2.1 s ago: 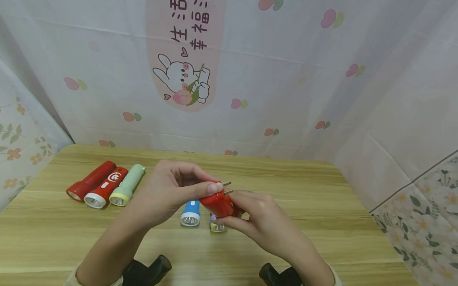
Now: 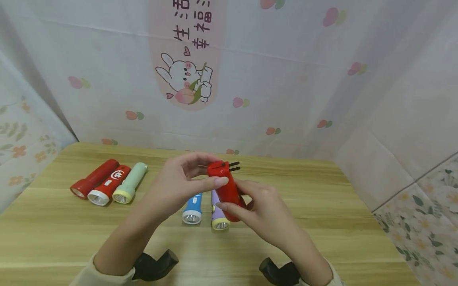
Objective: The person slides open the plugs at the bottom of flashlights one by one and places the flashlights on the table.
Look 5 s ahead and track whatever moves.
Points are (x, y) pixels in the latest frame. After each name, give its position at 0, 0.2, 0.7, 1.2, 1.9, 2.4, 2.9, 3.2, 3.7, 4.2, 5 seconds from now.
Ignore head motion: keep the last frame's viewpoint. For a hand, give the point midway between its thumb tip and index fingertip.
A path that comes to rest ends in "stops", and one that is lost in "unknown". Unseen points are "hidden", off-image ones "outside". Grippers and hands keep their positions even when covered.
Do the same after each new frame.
small solid red flashlight: (227, 191) (228, 191) (238, 186) (245, 197) (241, 201) (240, 205) (238, 208) (237, 209) (233, 209) (231, 208) (232, 205)
left hand: (225, 172) (226, 170) (237, 163) (245, 175) (243, 183) (240, 190) (240, 189) (242, 191) (239, 189) (237, 189) (219, 190)
right hand: (222, 199) (224, 198) (238, 190) (244, 201) (242, 205) (241, 209) (240, 212) (240, 213) (237, 211) (234, 211) (232, 211)

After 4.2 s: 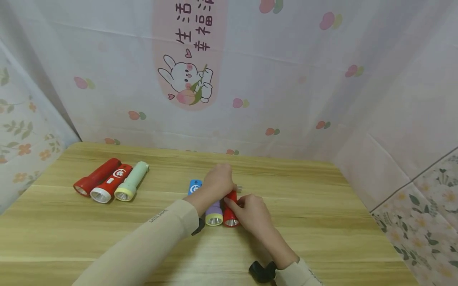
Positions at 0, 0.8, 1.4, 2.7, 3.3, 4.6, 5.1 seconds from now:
mint green flashlight: (132, 180) (132, 180) (132, 180) (132, 180) (133, 181) (144, 181) (155, 173)
left hand: (236, 188) (218, 188) (160, 173) (135, 164) (142, 166) (148, 176) (161, 162)
right hand: (233, 209) (232, 209) (237, 212) (153, 202) (137, 201) (140, 197) (151, 194)

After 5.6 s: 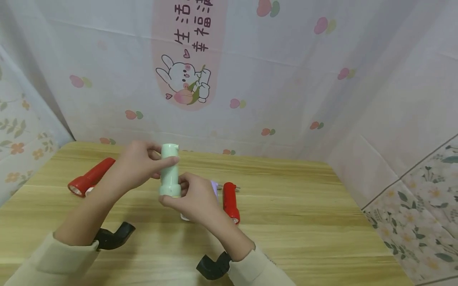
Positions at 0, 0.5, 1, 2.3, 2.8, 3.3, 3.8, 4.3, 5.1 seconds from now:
mint green flashlight: (170, 172) (194, 171) (210, 167) (220, 170) (219, 170) (219, 172) stops
left hand: (174, 159) (194, 154) (209, 150) (214, 150) (214, 152) (215, 157) stops
right hand: (169, 193) (193, 190) (210, 184) (219, 177) (220, 177) (222, 179) stops

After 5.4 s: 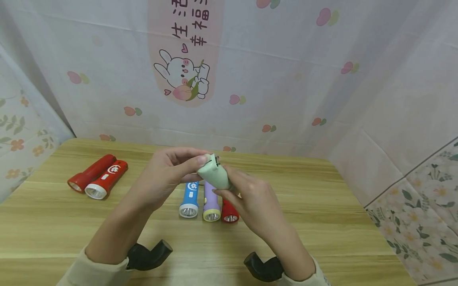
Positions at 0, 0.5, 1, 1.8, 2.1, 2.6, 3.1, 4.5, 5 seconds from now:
mint green flashlight: (215, 174) (215, 175) (215, 174) (214, 177) (214, 178) (214, 178) (214, 179) (220, 174) (229, 173)
left hand: (212, 159) (212, 161) (213, 159) (212, 161) (212, 162) (211, 164) (211, 165) (218, 160) (230, 157)
right hand: (217, 182) (216, 184) (216, 183) (214, 186) (214, 186) (214, 188) (212, 188) (220, 183) (227, 183)

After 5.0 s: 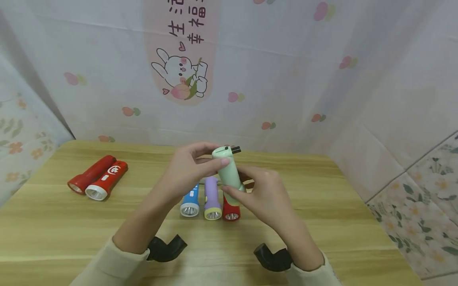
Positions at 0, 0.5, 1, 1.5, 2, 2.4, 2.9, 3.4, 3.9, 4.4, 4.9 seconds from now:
mint green flashlight: (229, 172) (244, 175) (252, 181) (252, 187) (251, 195) (251, 196) (250, 200) stops
left hand: (230, 155) (247, 156) (255, 164) (253, 172) (252, 178) (251, 181) (251, 185) (251, 185) (252, 185) (244, 182) (199, 175)
right hand: (227, 181) (241, 181) (251, 185) (252, 192) (252, 199) (251, 202) stops

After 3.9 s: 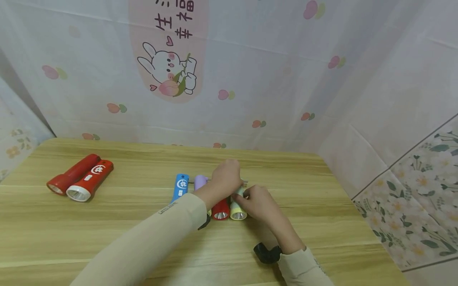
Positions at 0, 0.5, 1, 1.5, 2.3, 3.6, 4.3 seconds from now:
red flashlight with white rim and logo: (91, 180) (91, 180) (91, 180) (91, 180) (91, 180) (94, 181) (106, 189)
left hand: (243, 183) (234, 181) (188, 175) (122, 168) (90, 167) (102, 170) (112, 180)
right hand: (243, 203) (241, 204) (241, 203) (240, 188) (160, 199) (108, 197) (107, 198)

